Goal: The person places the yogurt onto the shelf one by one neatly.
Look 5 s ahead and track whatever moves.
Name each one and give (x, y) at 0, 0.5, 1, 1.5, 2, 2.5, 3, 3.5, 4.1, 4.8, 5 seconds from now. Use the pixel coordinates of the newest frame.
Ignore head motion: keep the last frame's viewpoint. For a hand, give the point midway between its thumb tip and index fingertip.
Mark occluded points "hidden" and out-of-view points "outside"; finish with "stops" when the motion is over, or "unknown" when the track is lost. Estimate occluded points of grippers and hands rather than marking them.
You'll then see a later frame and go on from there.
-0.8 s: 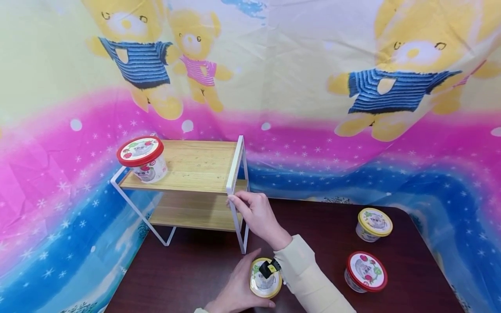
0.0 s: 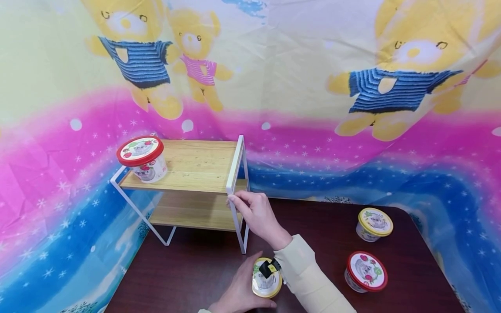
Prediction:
yogurt cup with yellow lid: (266, 278) (266, 278) (266, 278) (264, 276) (262, 276) (259, 275) (255, 274) (249, 274) (242, 273) (230, 266) (227, 264)
left hand: (271, 278) (272, 281) (274, 282) (270, 279) (268, 277) (266, 277) (262, 277) (255, 275) (249, 274) (236, 266) (233, 263)

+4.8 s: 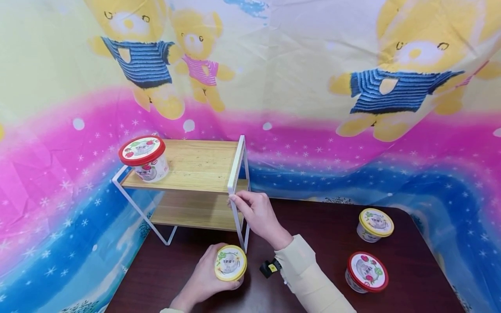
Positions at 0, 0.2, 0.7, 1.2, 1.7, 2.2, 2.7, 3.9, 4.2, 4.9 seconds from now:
yogurt cup with yellow lid: (231, 265) (228, 263) (223, 260) (216, 256) (211, 251) (203, 247) (199, 245) (186, 237) (183, 236) (176, 229)
left hand: (236, 265) (234, 263) (228, 259) (221, 255) (216, 251) (207, 244) (202, 242) (188, 235) (185, 234) (177, 227)

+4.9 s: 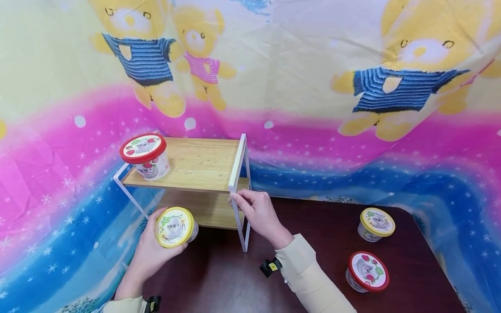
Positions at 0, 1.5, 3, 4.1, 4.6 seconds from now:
yogurt cup with yellow lid: (177, 228) (167, 214) (166, 203) (170, 200) (172, 201)
left hand: (178, 226) (167, 214) (165, 201) (169, 194) (172, 193)

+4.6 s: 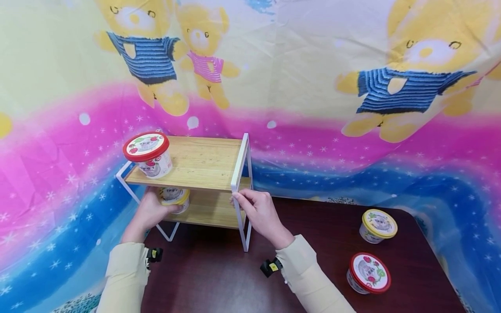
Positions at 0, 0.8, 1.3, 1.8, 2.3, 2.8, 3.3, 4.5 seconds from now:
left hand: (175, 191) (175, 189) (174, 190) (174, 189) (169, 184) (169, 186) (169, 188) (163, 199)

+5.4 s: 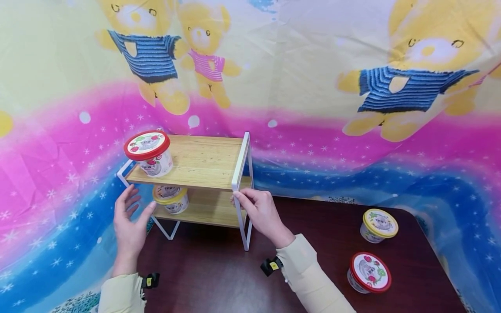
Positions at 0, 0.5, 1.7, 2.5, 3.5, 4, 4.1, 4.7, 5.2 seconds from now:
left hand: (143, 194) (132, 190) (124, 171) (129, 172) stops
right hand: (235, 197) (235, 197) (235, 197) (235, 197) (235, 196) (241, 196) (244, 196) (253, 197) (266, 197)

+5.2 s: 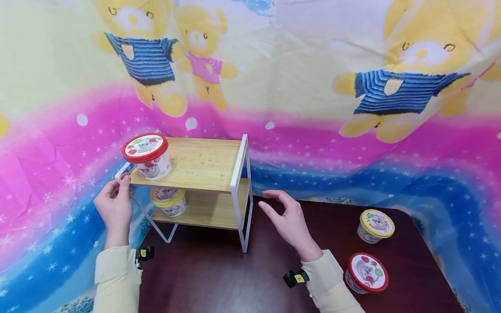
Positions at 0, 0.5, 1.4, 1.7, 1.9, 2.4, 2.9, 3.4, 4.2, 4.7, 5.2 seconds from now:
right hand: (264, 198) (274, 199) (301, 201) (309, 201) (314, 202) (332, 203) (342, 207) (352, 211) (366, 218) (368, 224) (374, 230)

